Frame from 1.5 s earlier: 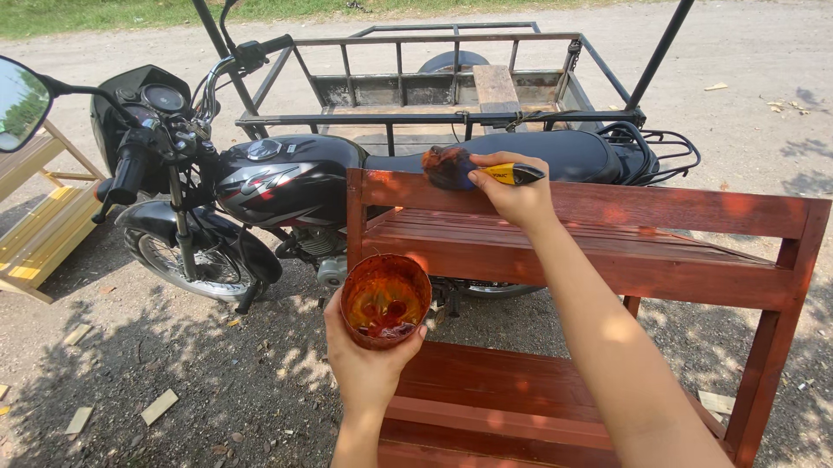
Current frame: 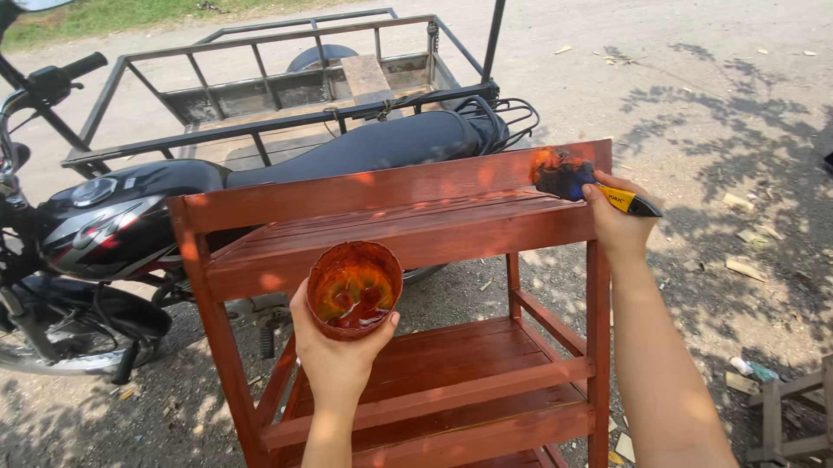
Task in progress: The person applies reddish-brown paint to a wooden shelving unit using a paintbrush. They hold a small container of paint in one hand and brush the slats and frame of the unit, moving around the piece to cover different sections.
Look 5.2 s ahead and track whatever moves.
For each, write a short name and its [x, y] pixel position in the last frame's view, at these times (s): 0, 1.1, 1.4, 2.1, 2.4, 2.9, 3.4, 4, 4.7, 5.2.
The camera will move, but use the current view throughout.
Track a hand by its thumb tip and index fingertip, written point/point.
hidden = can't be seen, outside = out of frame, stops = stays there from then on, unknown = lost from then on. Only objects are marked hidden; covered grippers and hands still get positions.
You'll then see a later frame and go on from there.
round paint-stained plastic container: [354, 290] [459, 273] [452, 277] [499, 273] [490, 278] [461, 293] [456, 313] [497, 327] [488, 326] [473, 336]
paintbrush with yellow, blue and black handle: [592, 187] [572, 208] [621, 225] [593, 200] [581, 189] [637, 205] [618, 264] [565, 290] [569, 296] [573, 324]
left hand: [394, 313]/[320, 273] [492, 300]/[423, 255] [486, 304]/[417, 259] [531, 301]/[465, 254] [525, 305]/[457, 261] [498, 319]/[425, 277] [494, 340]/[420, 298] [525, 358]/[456, 309] [517, 358]/[449, 309] [505, 365]/[439, 320]
right hand: [587, 187]/[596, 177] [590, 224]/[569, 204] [642, 250]/[615, 221] [599, 207]/[592, 195] [587, 198]/[578, 190] [630, 217]/[629, 201] [620, 279]/[618, 270] [576, 300]/[576, 292] [581, 307]/[576, 299] [585, 338]/[578, 328]

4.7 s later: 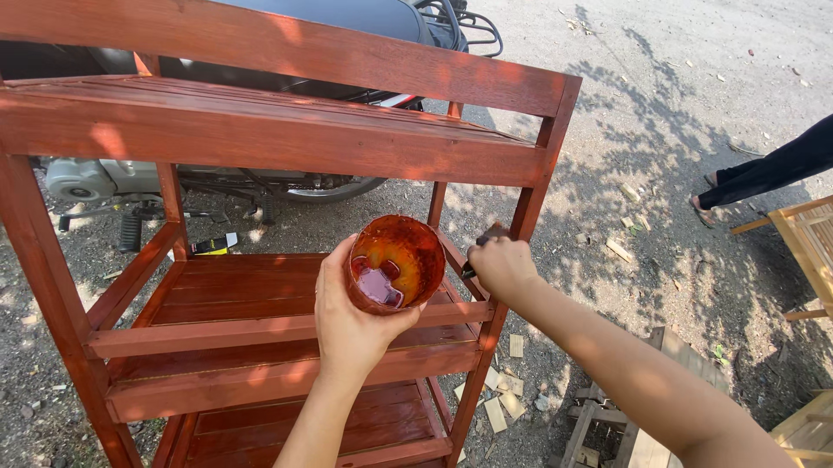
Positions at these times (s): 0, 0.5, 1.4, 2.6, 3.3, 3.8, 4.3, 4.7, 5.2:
round paint-stained plastic container: [394, 264] [376, 271] [432, 300] [247, 344] [24, 361] outside outside outside outside
paintbrush with yellow, blue and black handle: [483, 247] [479, 275] [567, 289] [345, 277] [188, 213] [197, 258] [181, 260] [171, 198] [174, 311]
left hand: [418, 303]/[354, 237] [404, 307]/[339, 247] [436, 340]/[402, 269] [278, 366]/[201, 336] [88, 375]/outside [62, 351]/outside [66, 362]/outside [67, 358]/outside [66, 357]/outside
right hand: [490, 260]/[488, 251] [486, 290]/[482, 279] [551, 282]/[557, 269] [346, 274]/[346, 266] [204, 206]/[203, 201] [198, 254]/[198, 253] [185, 255]/[191, 250] [174, 199]/[178, 195] [170, 298]/[177, 295]

